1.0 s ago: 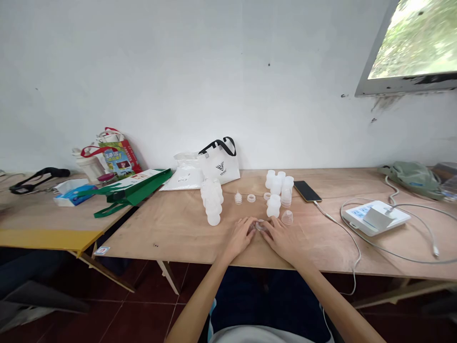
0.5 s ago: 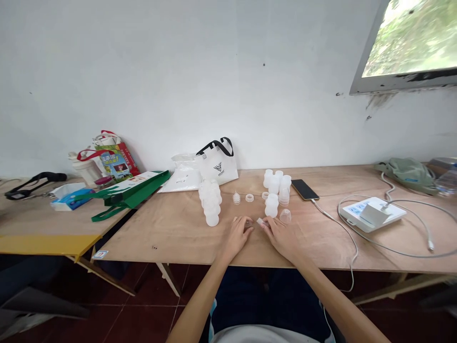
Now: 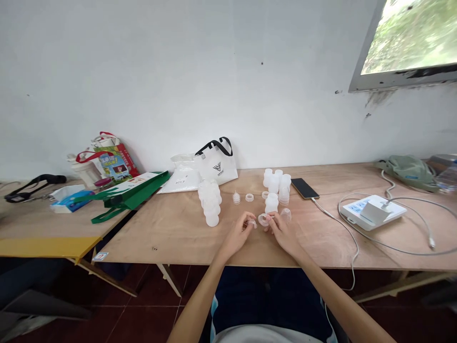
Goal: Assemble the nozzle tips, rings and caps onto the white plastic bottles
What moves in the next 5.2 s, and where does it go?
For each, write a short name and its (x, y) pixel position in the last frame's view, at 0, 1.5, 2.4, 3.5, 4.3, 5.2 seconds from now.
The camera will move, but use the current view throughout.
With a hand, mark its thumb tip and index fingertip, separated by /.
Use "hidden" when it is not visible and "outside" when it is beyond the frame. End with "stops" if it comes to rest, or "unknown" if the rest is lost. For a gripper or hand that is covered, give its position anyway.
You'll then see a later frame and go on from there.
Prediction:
translucent plastic screw ring: (263, 219) (258, 226) (259, 227) (262, 228) (260, 226) (261, 231)
clear nozzle tip: (252, 223) (255, 226) (258, 228) (261, 229) (260, 227) (260, 232)
left hand: (254, 223)/(256, 221) (259, 224)/(254, 231) (259, 222)/(258, 231) (261, 227)/(257, 236) (261, 227)/(261, 233) (259, 226)/(260, 230)
right hand: (268, 216)/(265, 222) (257, 228)/(253, 225) (260, 225)/(257, 224) (262, 227)/(259, 230) (261, 225)/(258, 222) (260, 226)/(257, 231)

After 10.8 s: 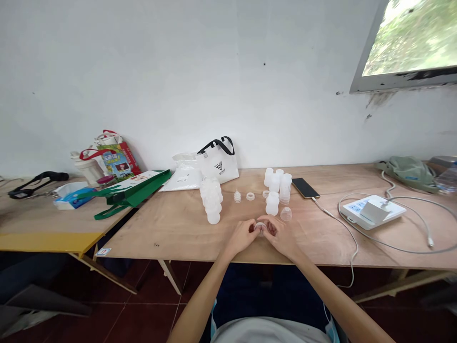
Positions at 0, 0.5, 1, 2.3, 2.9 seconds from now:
translucent plastic screw ring: (259, 227) (257, 225) (259, 223) (255, 215) (252, 211)
clear nozzle tip: (259, 228) (256, 225) (259, 223) (254, 215) (250, 210)
white plastic bottle: (272, 204) (272, 204) (272, 204) (274, 207) (270, 220)
left hand: (261, 227)/(254, 235) (257, 222)/(251, 225) (260, 219)/(262, 220) (261, 221)/(255, 212) (260, 216)/(255, 204)
right hand: (262, 226)/(257, 224) (260, 224)/(257, 218) (264, 221)/(261, 218) (276, 212)/(277, 207) (264, 225)/(269, 210)

